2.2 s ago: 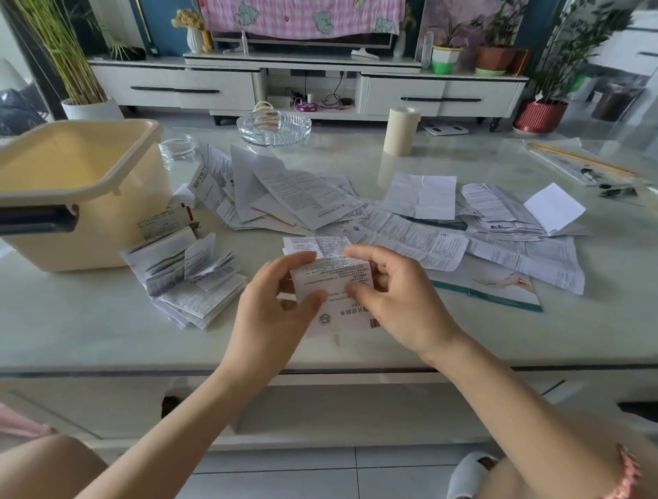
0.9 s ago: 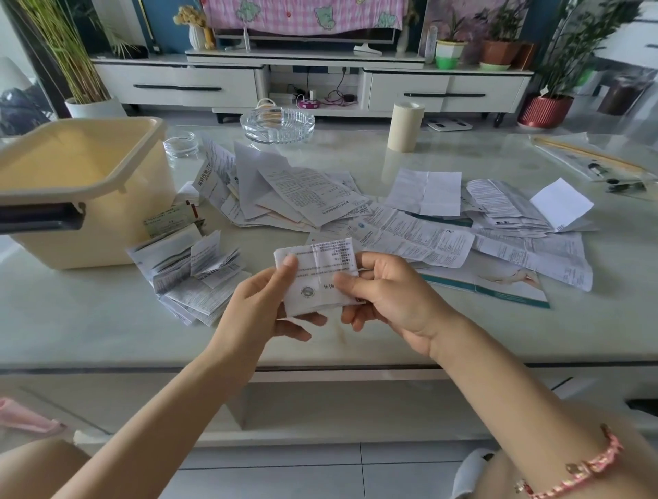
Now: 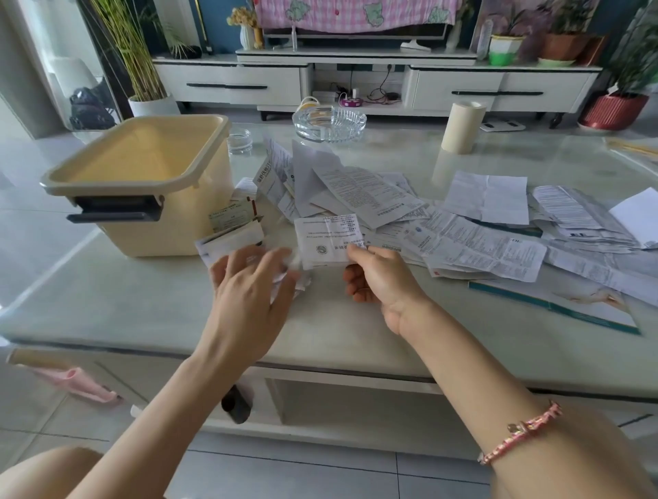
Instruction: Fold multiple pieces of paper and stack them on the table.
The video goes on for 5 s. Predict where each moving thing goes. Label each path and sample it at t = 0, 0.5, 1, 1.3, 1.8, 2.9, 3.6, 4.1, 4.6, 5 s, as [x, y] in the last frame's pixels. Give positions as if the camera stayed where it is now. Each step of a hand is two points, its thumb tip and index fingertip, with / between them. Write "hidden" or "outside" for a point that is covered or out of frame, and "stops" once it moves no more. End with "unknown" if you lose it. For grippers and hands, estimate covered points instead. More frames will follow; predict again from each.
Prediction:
white leaflet with round logo: [328, 240] [303, 269] [298, 275] [288, 262] [271, 257] stops
long white printed leaflet: [475, 244] [475, 244] [475, 244] [475, 247] [476, 255] [429, 276] [439, 321] [427, 309] [415, 314] [384, 281]
left hand: [294, 269]/[290, 260] [300, 284]/[298, 262] [328, 312]/[310, 289] [328, 300]/[310, 278] [384, 312]/[380, 284] [416, 275]/[424, 275] [417, 304]/[425, 313] [412, 291]/[418, 298] [401, 284]/[410, 288] [357, 264]/[365, 276]
right hand: [347, 247]/[344, 262] [309, 269]/[311, 277] [388, 243]/[382, 237] [416, 273]/[411, 261] [409, 275]/[425, 250] [467, 270]/[463, 266] [460, 304]/[450, 299] [413, 304]/[418, 267] [407, 320]/[402, 314] [398, 274]/[400, 276]

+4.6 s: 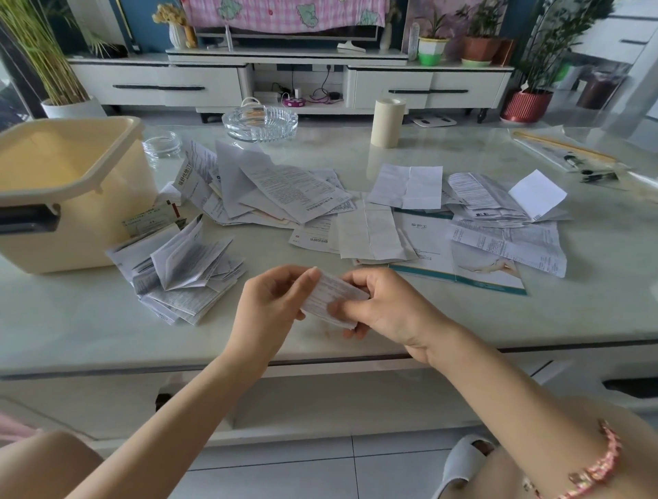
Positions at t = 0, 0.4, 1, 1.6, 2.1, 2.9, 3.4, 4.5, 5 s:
white leaflet with round logo: [186, 257] [186, 257] [209, 261] hidden hidden [188, 248] stops
long white printed leaflet: [331, 298] [297, 269] [271, 239] [205, 257] [221, 260] [214, 267] stops
off-white printed leaflet: [368, 231] [368, 231] [368, 231] [368, 231] [368, 231] [363, 229] [348, 240] [340, 282] [336, 279]
left hand: [315, 271]/[323, 274] [270, 256]/[277, 266] [220, 272]/[207, 236] [213, 294]/[218, 272] [231, 290]/[218, 268] [310, 289]/[309, 279] [328, 266]/[323, 254] [323, 268]/[342, 274] [322, 273]/[332, 269]
right hand: [324, 304]/[320, 300] [311, 262]/[314, 263] [294, 235]/[290, 239] [221, 246]/[232, 241] [257, 230]/[253, 233] [353, 254]/[371, 239] [356, 243]/[365, 267] [350, 273]/[345, 266] [346, 279]/[336, 267]

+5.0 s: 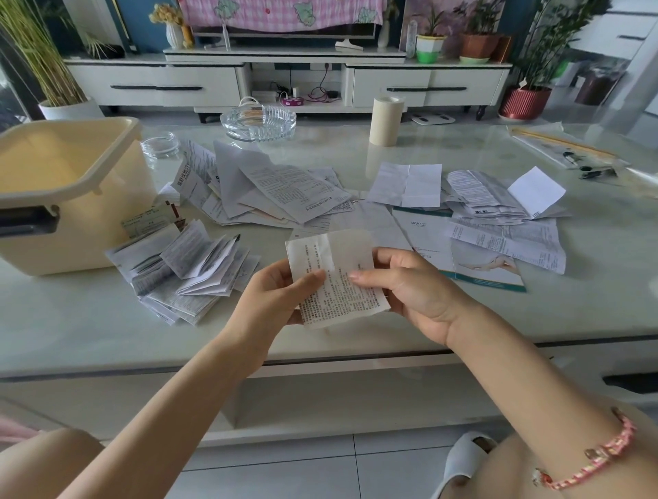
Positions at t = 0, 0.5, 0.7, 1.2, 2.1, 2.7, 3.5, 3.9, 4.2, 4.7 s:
off-white printed leaflet: [336, 278] [343, 292] [351, 299] [343, 309] [324, 278] [308, 284] [284, 227] [261, 246] stops
left hand: [322, 272]/[332, 267] [309, 250]/[333, 276] [329, 287]/[341, 296] [350, 295]/[368, 308] [314, 269]/[332, 285] [299, 247]/[302, 285] [255, 259]/[267, 256] [271, 286]/[286, 286] [289, 274]/[304, 275] [315, 277]/[333, 284]
right hand: [346, 278]/[335, 266] [375, 286]/[365, 290] [382, 279]/[360, 281] [357, 271]/[336, 271] [343, 266]/[310, 268] [305, 250]/[309, 286] [290, 228]/[297, 226] [265, 230]/[278, 232] [310, 224]/[319, 203] [375, 242]/[386, 259]

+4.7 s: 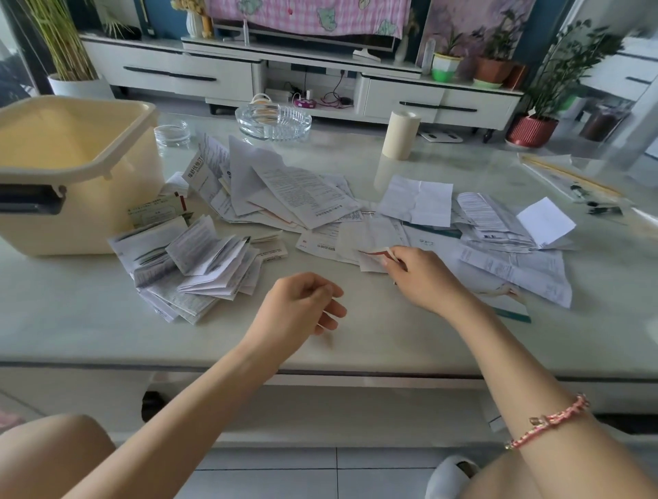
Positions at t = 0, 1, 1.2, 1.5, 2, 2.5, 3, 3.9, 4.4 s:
cream leaflet with red border: [372, 237] [356, 285] [360, 284] [364, 302] [332, 295] [308, 251] [267, 248] [259, 241] [259, 241]
thin white leaflet: hidden [382, 237] [382, 237] [382, 237] [382, 237] [382, 237] [382, 237] [369, 244] [388, 263]
left hand: [324, 288]/[342, 297] [342, 277]/[359, 280] [334, 261]/[361, 281] [349, 280]/[358, 296] [318, 277]/[325, 284] [269, 271]/[284, 262] [276, 282]/[293, 283] [304, 283]/[321, 286] [322, 284]/[336, 285]
right hand: [385, 257]/[395, 276] [382, 273]/[383, 256] [361, 295]/[354, 278] [385, 296]/[357, 291] [339, 265]/[321, 265] [333, 254]/[317, 224] [275, 242]/[276, 234] [342, 282]/[355, 233] [392, 251]/[384, 249]

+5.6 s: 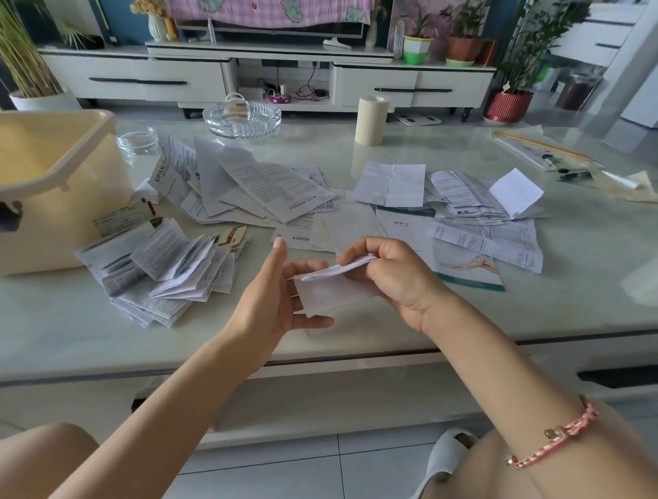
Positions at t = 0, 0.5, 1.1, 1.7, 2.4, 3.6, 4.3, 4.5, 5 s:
thin white leaflet: [334, 285] [321, 273] [294, 257] [258, 222] [219, 218] stops
cream leaflet with red border: [355, 222] [355, 222] [355, 222] [355, 222] [339, 230] [335, 280] [343, 280] [325, 270] [298, 225]
left hand: [287, 237]/[333, 268] [309, 262]/[321, 266] [276, 258]/[298, 261] [262, 279]/[279, 278] [289, 281]/[307, 282] [325, 257]/[340, 258] [335, 267]/[351, 278] [312, 256]/[324, 264] [270, 258]/[290, 253]
right hand: [348, 273]/[338, 263] [357, 227]/[343, 234] [314, 245]/[316, 253] [277, 208]/[268, 212] [323, 264]/[334, 210] [353, 250]/[361, 239] [374, 273]/[349, 267] [349, 249]/[324, 257] [317, 225]/[310, 221]

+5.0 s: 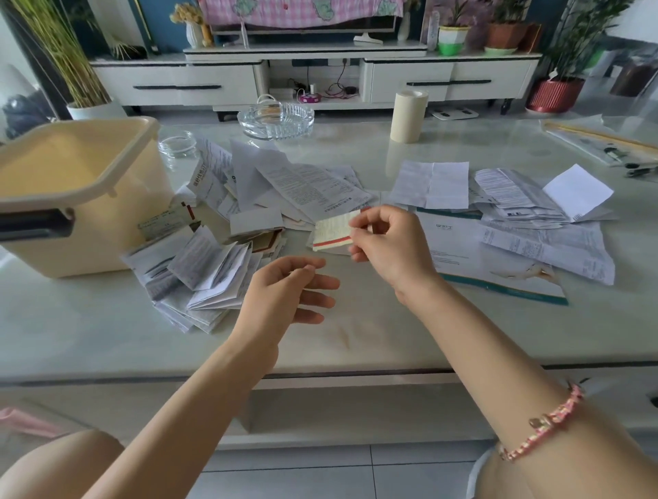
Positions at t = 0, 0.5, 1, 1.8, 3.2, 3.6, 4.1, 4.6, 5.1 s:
cream leaflet with red border: [337, 230] [269, 219] [308, 224] stops
white leaflet with bold heading: [430, 184] [430, 184] [430, 184] [430, 184] [396, 249] [433, 259] [454, 280] [459, 310] [634, 262]
left hand: [309, 265]/[329, 261] [293, 282]/[311, 280] [328, 288]/[348, 282] [444, 253]/[469, 255] [406, 216]/[435, 213] [443, 247]/[445, 244] [444, 268]/[449, 268] [466, 272]/[484, 288] [472, 287]/[487, 300]
right hand: [356, 230]/[350, 227] [288, 220]/[274, 212] [341, 240]/[337, 222] [504, 236]/[494, 213] [455, 243]/[456, 228] [461, 237]/[459, 232] [515, 229]/[494, 220] [491, 313]/[479, 280] outside

